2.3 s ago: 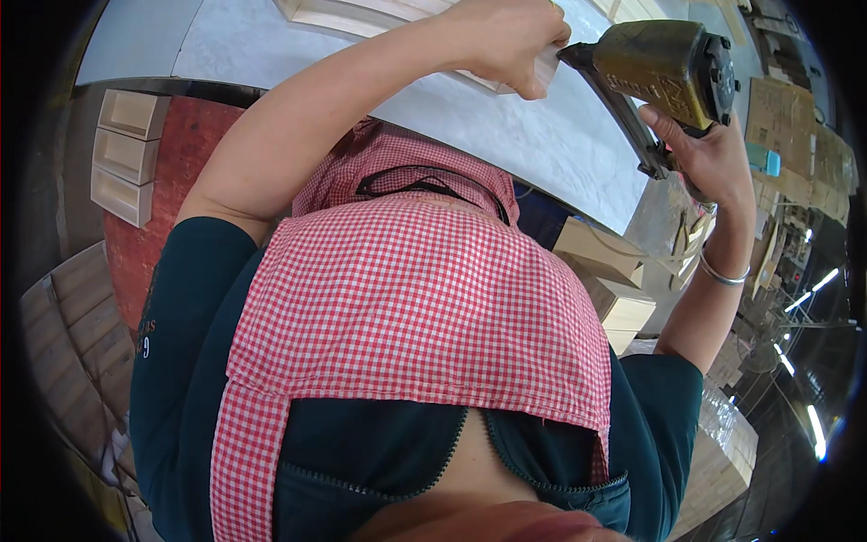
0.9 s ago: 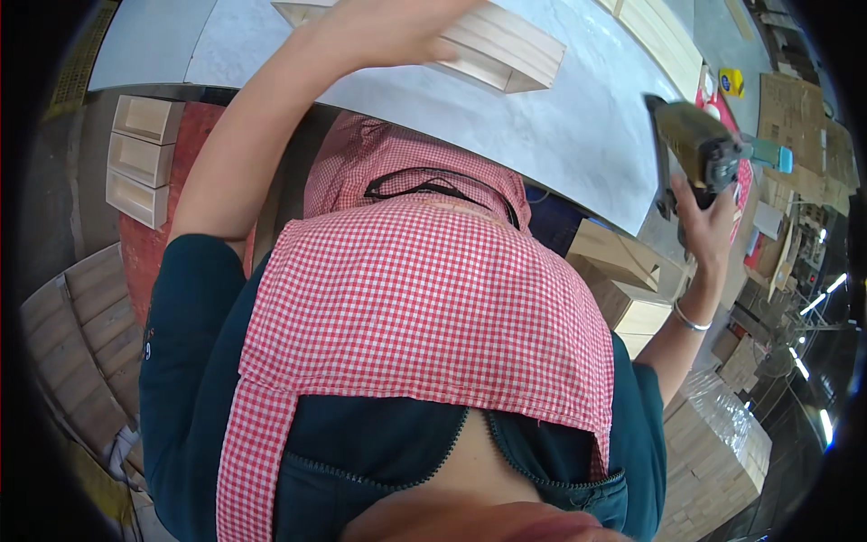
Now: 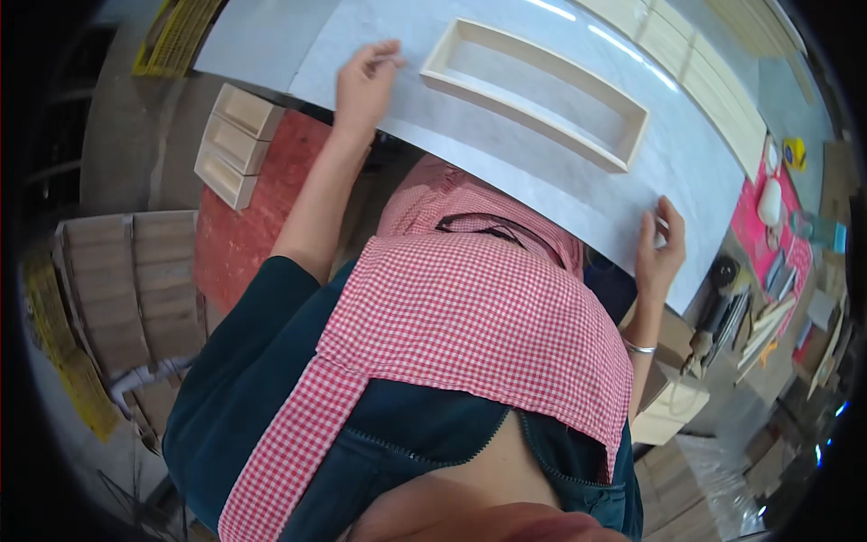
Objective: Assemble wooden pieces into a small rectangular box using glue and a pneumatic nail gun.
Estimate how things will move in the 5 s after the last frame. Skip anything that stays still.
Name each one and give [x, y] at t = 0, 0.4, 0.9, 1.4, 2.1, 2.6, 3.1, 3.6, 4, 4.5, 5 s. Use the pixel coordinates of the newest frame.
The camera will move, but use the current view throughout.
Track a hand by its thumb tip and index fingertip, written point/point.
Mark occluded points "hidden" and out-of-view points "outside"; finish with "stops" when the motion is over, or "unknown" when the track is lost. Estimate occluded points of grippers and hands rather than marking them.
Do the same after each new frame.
rectangular wooden box frame: [535, 92] [548, 87] [571, 102] [561, 99] [561, 99] [541, 74] [550, 93] [556, 92] [558, 93] [568, 99] [569, 100]
white glue bottle with red nozzle: [771, 201] [771, 201] [771, 201] [767, 187] [668, 128] [535, 102] [539, 70] [556, 45] [630, 89] [710, 167] [720, 200]
left hand: [393, 61]/[397, 46] [407, 47]/[423, 37] [472, 49]/[478, 38] [393, 74]/[395, 64] [561, 181]/[586, 146] [557, 189]/[569, 154] [559, 190]/[569, 156] [556, 189]/[561, 159] [556, 188]/[557, 159] [550, 186]/[547, 162] [547, 184]/[547, 161]
right hand: [651, 218]/[664, 201] [692, 165]/[673, 145] [690, 150]/[658, 143] [758, 183]/[770, 197] [687, 142]/[704, 134] [562, 113]/[598, 75] [559, 83]/[597, 51] [569, 56]/[610, 32] [634, 95]/[673, 83] [704, 165]/[736, 167] [714, 194]/[744, 197]

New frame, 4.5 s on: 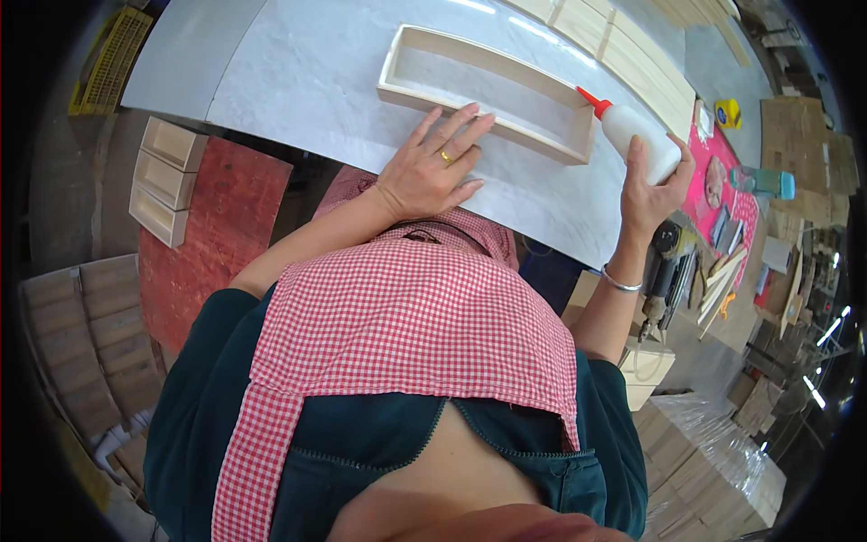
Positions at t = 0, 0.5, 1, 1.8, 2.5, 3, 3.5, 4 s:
rectangular wooden box frame: [488, 92] [488, 93] [482, 90] [476, 79] [488, 94] stops
white glue bottle with red nozzle: [638, 140] [654, 172] [639, 211] [456, 128] [621, 216] [663, 209] [717, 165] hidden
left hand: [476, 180]/[471, 158] [473, 179]/[471, 156] [472, 176]/[466, 156] [479, 185]/[473, 160] [473, 181]/[470, 157] [470, 181]/[469, 159] [455, 185]/[473, 169] [429, 117]/[472, 86]
right hand: [633, 139]/[667, 137] [647, 166]/[679, 165] [642, 206]/[672, 202] [491, 122]/[537, 98] [625, 205]/[656, 204] [655, 207]/[675, 210] [698, 155]/[710, 166] [681, 348]/[677, 360]

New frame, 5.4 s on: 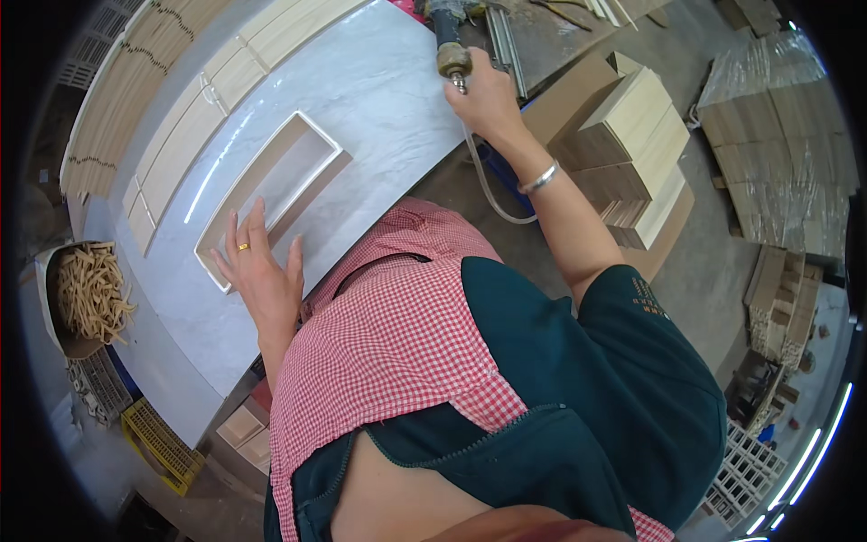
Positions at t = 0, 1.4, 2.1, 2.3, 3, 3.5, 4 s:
pneumatic nail gun: [450, 20] [523, 5] stops
rectangular wooden box frame: [274, 196] [274, 196] [274, 196] [274, 196] [274, 196] [274, 196] [289, 219]
thin rectangular wooden panel: [637, 114] [637, 114] [651, 118] [670, 61] [201, 304] [209, 259] [218, 262]
left hand: [288, 243]/[258, 203] [295, 240]/[265, 202] [297, 239]/[268, 203] [300, 238]/[259, 204] [228, 300]/[234, 291] [224, 296]/[214, 290] [237, 281]/[228, 278]
right hand: [446, 82]/[467, 62] [556, 73]/[564, 82] [663, 144]/[674, 156] [680, 94]/[676, 99] [330, 190]/[259, 160] [303, 158]/[242, 130] [306, 165]/[257, 138]

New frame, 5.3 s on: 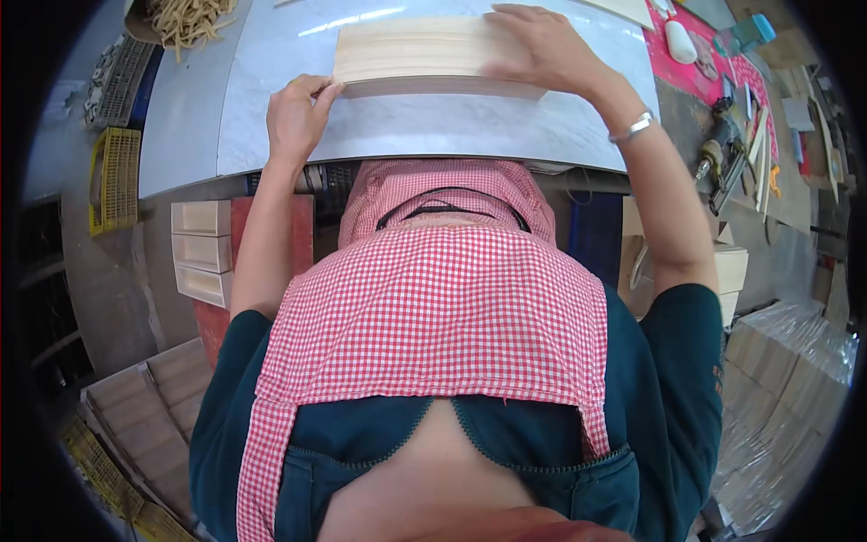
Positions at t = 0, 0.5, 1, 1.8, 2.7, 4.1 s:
thin rectangular wooden panel: [433, 47] [449, 48] [457, 47] [466, 35] [472, 38] [478, 40]
left hand: [335, 87]/[326, 83] [334, 87]/[323, 83] [322, 97]/[308, 86] [501, 100]/[490, 64] [502, 98]/[492, 64] [509, 98]/[493, 65]
right hand: [503, 53]/[501, 19] [558, 92]/[558, 88] [558, 98]/[555, 95] [537, 49]/[540, 45] [551, 75]/[551, 65] [543, 107]/[540, 101]

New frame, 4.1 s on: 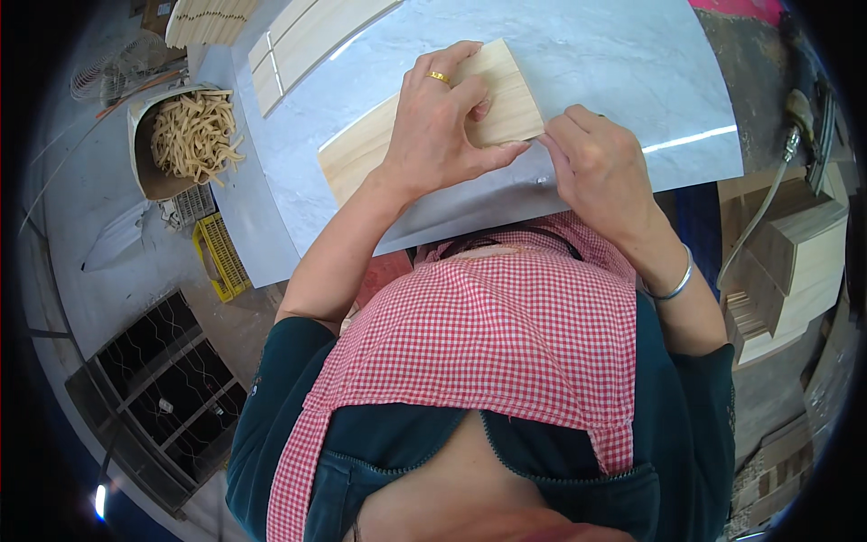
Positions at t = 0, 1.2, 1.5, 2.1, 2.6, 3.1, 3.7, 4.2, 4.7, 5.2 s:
pneumatic nail gun: [805, 75] hidden hidden hidden hidden hidden hidden hidden [785, 95] [788, 94]
thin rectangular wooden panel: [427, 125] [428, 133] [433, 113] [424, 104] [423, 106] [423, 123] [436, 102] [433, 119] [451, 100] [456, 103]
left hand: [514, 142]/[474, 117] [547, 134]/[517, 99] [553, 112]/[528, 77] [537, 86]/[519, 51] [537, 95]/[517, 54] [538, 104]/[521, 66] [529, 59]/[519, 53] [554, 114]/[532, 79] [589, 90]/[554, 50] [608, 102]/[579, 68]
right hand: [558, 139]/[551, 131] [578, 138]/[576, 135] [583, 118]/[589, 118] [599, 90]/[604, 86] [459, 247]/[457, 240] [428, 333]/[429, 339] [449, 296]/[449, 300] [807, 86]/[804, 68] [718, 157]/[738, 160] [712, 162]/[733, 159]

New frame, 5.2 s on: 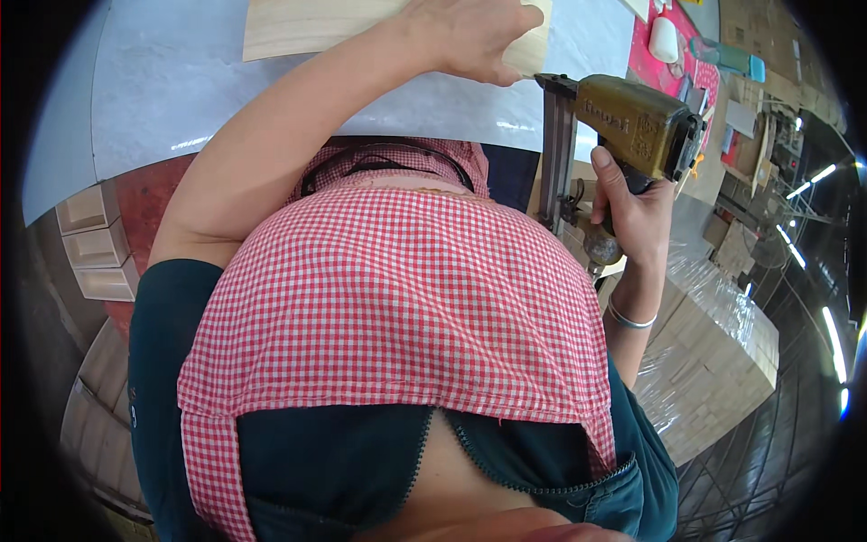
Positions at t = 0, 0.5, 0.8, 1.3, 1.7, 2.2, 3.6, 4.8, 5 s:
pneumatic nail gun: [629, 135] [638, 118] [634, 112] [641, 119] [641, 79] [632, 53] [625, 101] [549, 78] [540, 56]
thin rectangular wooden panel: [373, 20] [368, 22] [364, 27] [373, 29] [367, 27] [365, 30] [442, 7] outside outside
left hand: [517, 85]/[500, 51] [510, 75]/[498, 40] [507, 77]/[495, 43] [522, 81]/[512, 43] [509, 79]/[511, 29] [501, 83]/[501, 23] [373, 59]/outside [383, 62]/outside [383, 54]/outside
right hand: [594, 154]/[602, 157] [600, 133]/[608, 134] [598, 126]/[604, 133] [602, 130]/[603, 142] [608, 88]/[608, 105] [603, 57]/[602, 80] [589, 114]/[593, 122] [492, 122]/[517, 102] [478, 103]/[505, 83]

